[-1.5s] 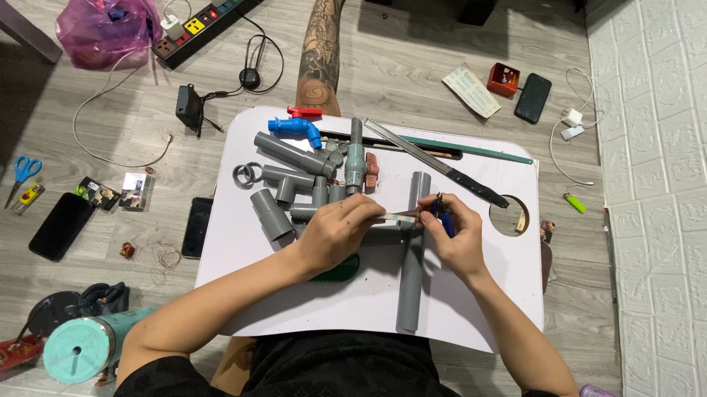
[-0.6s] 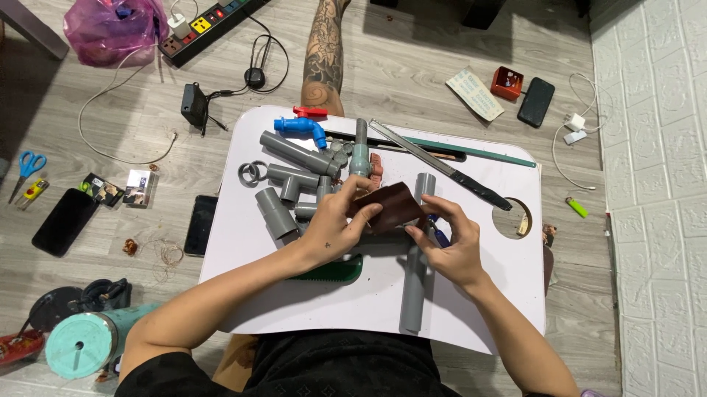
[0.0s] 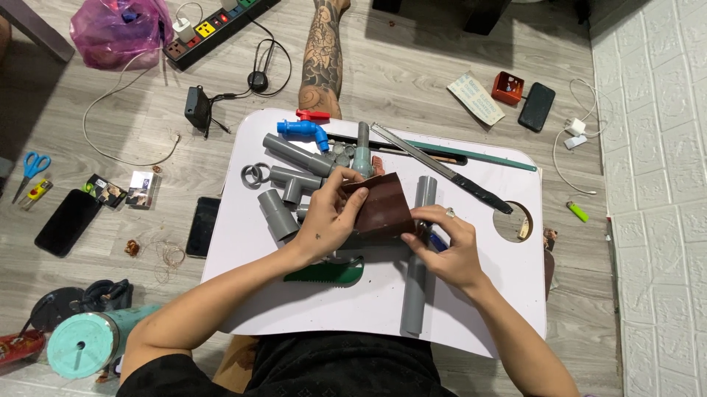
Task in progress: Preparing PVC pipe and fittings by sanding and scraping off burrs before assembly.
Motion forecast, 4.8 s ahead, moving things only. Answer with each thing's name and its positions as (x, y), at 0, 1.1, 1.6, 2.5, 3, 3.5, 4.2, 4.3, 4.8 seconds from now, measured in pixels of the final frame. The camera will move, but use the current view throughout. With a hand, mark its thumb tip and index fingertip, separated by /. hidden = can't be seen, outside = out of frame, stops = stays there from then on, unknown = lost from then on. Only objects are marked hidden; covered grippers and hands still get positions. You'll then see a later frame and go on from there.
brown sandpaper sheet: (381, 207) (384, 200) (388, 200) (386, 193) (376, 193) (389, 210) (398, 216) (391, 206) (371, 197)
blue-handled flush cutters: (437, 237) (453, 224) (466, 220) (461, 216) (444, 226) (443, 227) (450, 227) (449, 229) (433, 242)
left hand: (363, 188)/(365, 184) (355, 179)/(355, 174) (352, 178)/(352, 170) (368, 195)/(367, 173) (356, 181)/(359, 156) (376, 208)/(369, 155) (389, 232)/(402, 213) (380, 221)/(388, 196) (379, 223)/(364, 175)
right hand: (402, 235)/(407, 214) (417, 231)/(430, 225) (427, 236)/(444, 218) (426, 217)/(442, 206) (412, 234)/(420, 220) (411, 235)/(419, 225) (420, 228)/(429, 218) (429, 227)/(428, 213) (425, 236)/(418, 206)

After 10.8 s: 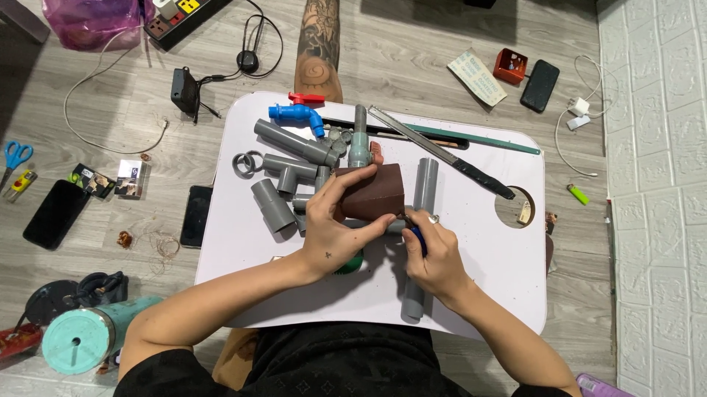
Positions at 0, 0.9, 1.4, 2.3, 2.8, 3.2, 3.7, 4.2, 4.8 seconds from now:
brown sandpaper sheet: (372, 192) (364, 175) (361, 178) (364, 180) (371, 182) (374, 184) (369, 182) (374, 183) (368, 177)
blue-handled flush cutters: (416, 234) (464, 227) (489, 234) stops
left hand: (397, 217)/(376, 168) (383, 197)/(359, 145) (378, 200)/(356, 148) (374, 207)/(358, 154) (383, 205)/(366, 153) (386, 209)/(368, 154) (384, 204)/(365, 152) (386, 205)/(368, 152) (382, 202)/(361, 148)
right hand: (405, 225)/(398, 218) (459, 235)/(468, 210) (463, 190)/(459, 191) (472, 377)/(467, 356) unknown

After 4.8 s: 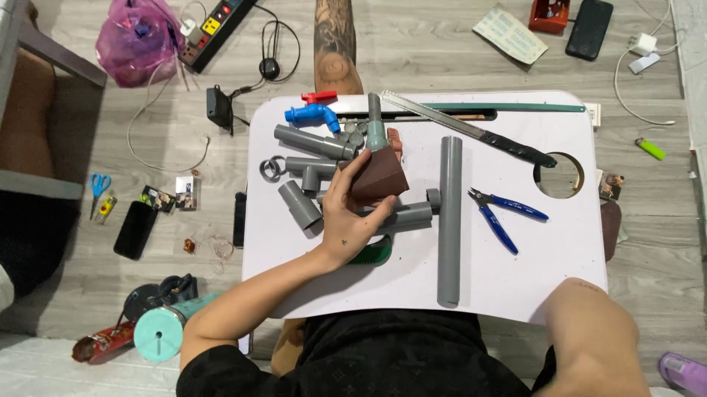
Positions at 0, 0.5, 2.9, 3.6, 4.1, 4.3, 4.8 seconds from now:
brown sandpaper sheet: (379, 175) (393, 177) (393, 191) (402, 202) (405, 208) (405, 215) (415, 212)
thin sandpaper strip: hidden hidden hidden hidden (431, 210) (447, 193) (467, 181)
left hand: (397, 198)/(368, 148) (401, 198)/(378, 147) (409, 211)/(402, 177) (414, 229)/(411, 188) (416, 233)/(415, 195) (416, 240)/(419, 203) (416, 248)/(429, 213)
right hand: outside (617, 362)/(610, 366) (438, 206)/(432, 208) (422, 216)/(418, 223) (438, 197)/(440, 204) (462, 173)/(462, 182) (495, 151)/(496, 157)

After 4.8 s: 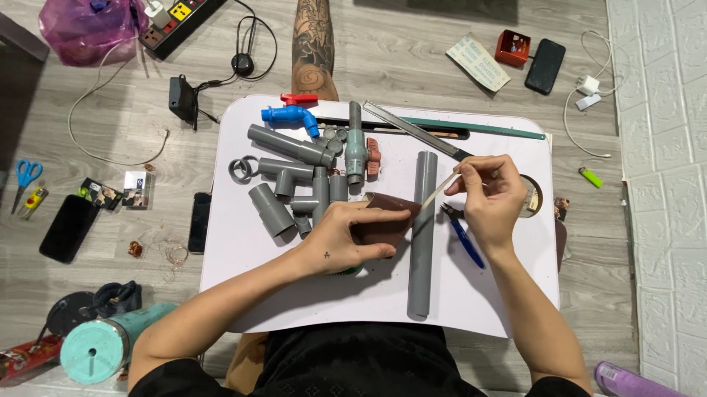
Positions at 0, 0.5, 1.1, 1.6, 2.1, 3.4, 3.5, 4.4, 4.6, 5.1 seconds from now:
brown sandpaper sheet: (388, 218) (395, 254) (379, 204) (387, 188) (395, 174) stops
thin sandpaper strip: (441, 189) (540, 138) (484, 148) (429, 184) (504, 131) (398, 208) (396, 212) (391, 238) (387, 242) (386, 226)
left hand: (392, 255)/(406, 219) (396, 284)/(423, 245) (387, 217)/(391, 165) (388, 206)/(396, 199) (379, 203)/(395, 185) (377, 219)/(380, 207) (374, 218)/(375, 210) (374, 211)/(376, 204) (377, 213)/(384, 203) (384, 220)/(389, 207)
right hand: (468, 161)/(469, 167) (577, 133)/(588, 139) (518, 140)/(519, 140) (449, 184)/(455, 199) (522, 150)/(528, 147) (421, 209)/(409, 212) (419, 209)/(407, 212) (413, 221)/(394, 219) (403, 222)/(391, 223) (395, 231)/(393, 232)

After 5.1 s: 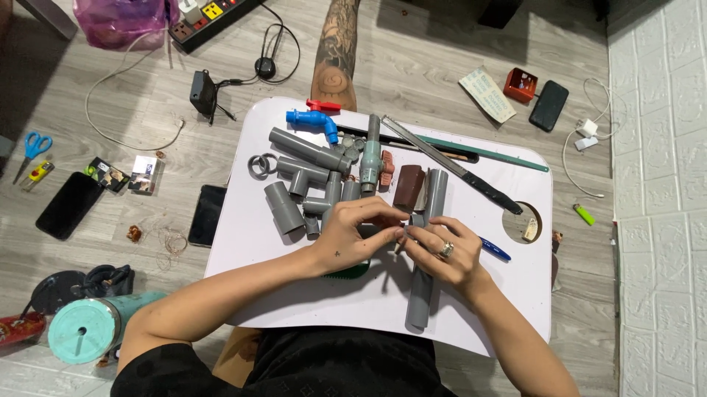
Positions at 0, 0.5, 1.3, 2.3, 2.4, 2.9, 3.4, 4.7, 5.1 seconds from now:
thin sandpaper strip: (401, 235) (406, 240) (406, 242) (420, 247) (411, 252) (409, 240) (418, 238) (412, 229) (416, 231)
left hand: (401, 229)/(407, 217) (402, 242)/(409, 226) (404, 244)/(409, 229) (396, 257)/(397, 243) (398, 258)/(400, 245) (404, 246)/(408, 235) (404, 241)/(408, 231) (401, 232)/(403, 224) (403, 234)/(411, 231)
right hand: (408, 240)/(406, 242) (409, 242)/(403, 245) (408, 247)/(405, 251) (403, 252)/(410, 254) (402, 253)/(410, 253) (414, 242)/(429, 225) (411, 242)/(418, 232) (417, 237)/(428, 238) (413, 239)/(423, 239)

